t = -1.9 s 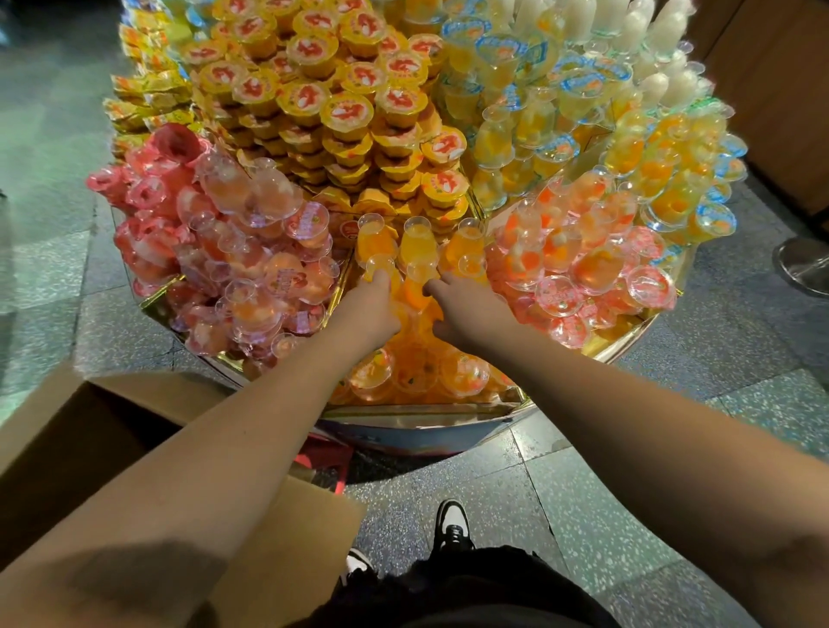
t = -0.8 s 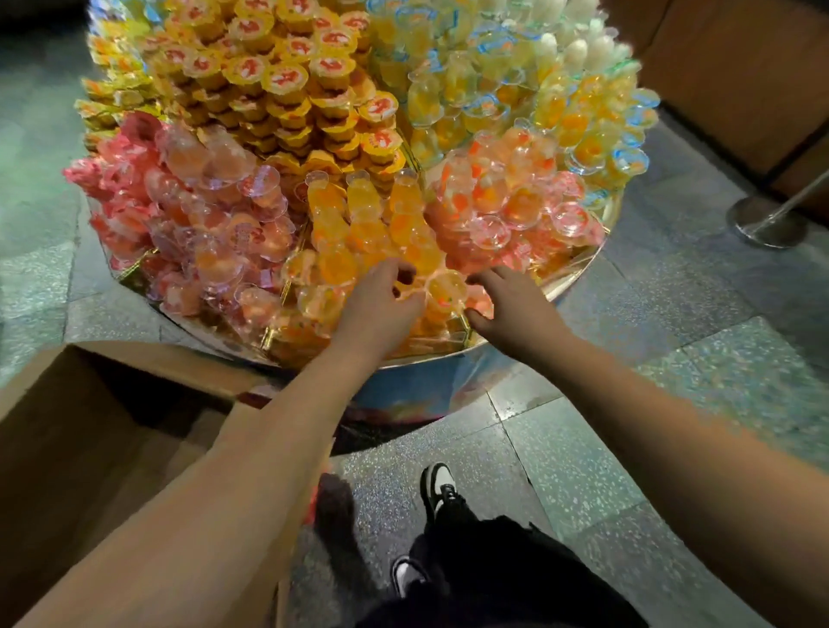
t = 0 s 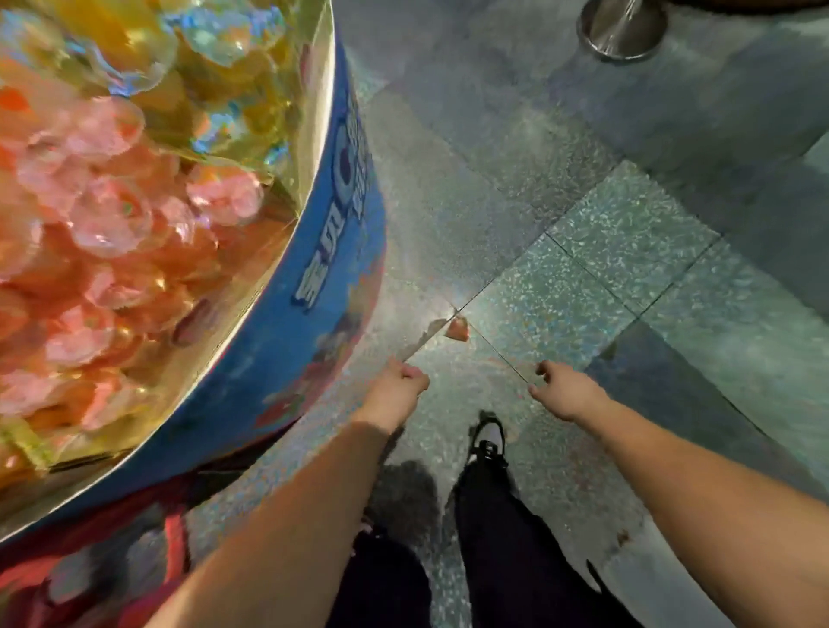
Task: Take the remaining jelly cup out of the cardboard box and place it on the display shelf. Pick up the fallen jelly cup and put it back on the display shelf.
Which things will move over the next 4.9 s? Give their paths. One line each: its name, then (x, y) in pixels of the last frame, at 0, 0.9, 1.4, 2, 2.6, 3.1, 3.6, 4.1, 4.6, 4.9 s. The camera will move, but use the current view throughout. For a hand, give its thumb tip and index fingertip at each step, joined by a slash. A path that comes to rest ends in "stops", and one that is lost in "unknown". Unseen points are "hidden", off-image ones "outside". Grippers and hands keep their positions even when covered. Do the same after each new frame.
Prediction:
orange-pink jelly cup: (457, 330) (459, 330) (447, 279) (206, 132) outside outside (23, 151) outside hidden hidden
left hand: (432, 382)/(424, 387) (456, 329)/(454, 334) (448, 271)/(442, 275) (212, 148)/(151, 107) (81, 231)/(104, 251) (44, 239)/(101, 256) (37, 239)/(86, 260) outside/(37, 323) outside outside
right hand: (528, 387)/(539, 373) (460, 327)/(463, 336) (446, 285)/(440, 292) (198, 145)/(208, 151) outside (13, 177)/outside (41, 200)/(12, 103) (13, 171)/(7, 90) outside outside

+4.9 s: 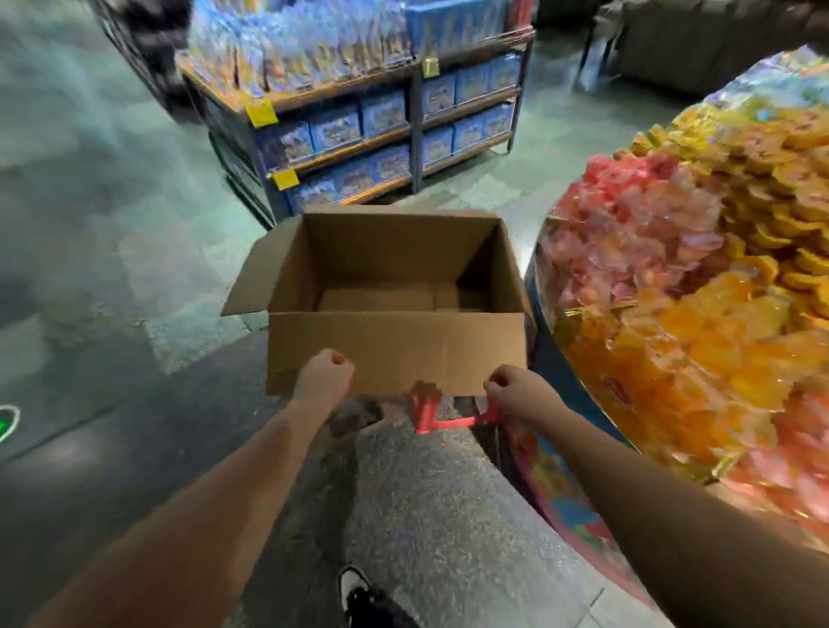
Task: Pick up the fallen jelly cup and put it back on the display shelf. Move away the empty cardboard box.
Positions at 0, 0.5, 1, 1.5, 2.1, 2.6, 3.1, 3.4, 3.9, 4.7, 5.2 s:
open cardboard box: (392, 295) (392, 295) (391, 282) (361, 276) (278, 279) (416, 429) outside hidden hidden outside outside
left hand: (346, 361)/(347, 364) (256, 269)/(256, 270) (296, 279)/(271, 284) (252, 295)/(253, 299) (123, 310)/(129, 317) (166, 441)/(154, 441) outside outside outside unknown
right hand: (486, 384)/(492, 390) (378, 307)/(394, 336) (370, 299)/(372, 321) (353, 322)/(351, 322) (257, 367)/(249, 363) outside unknown

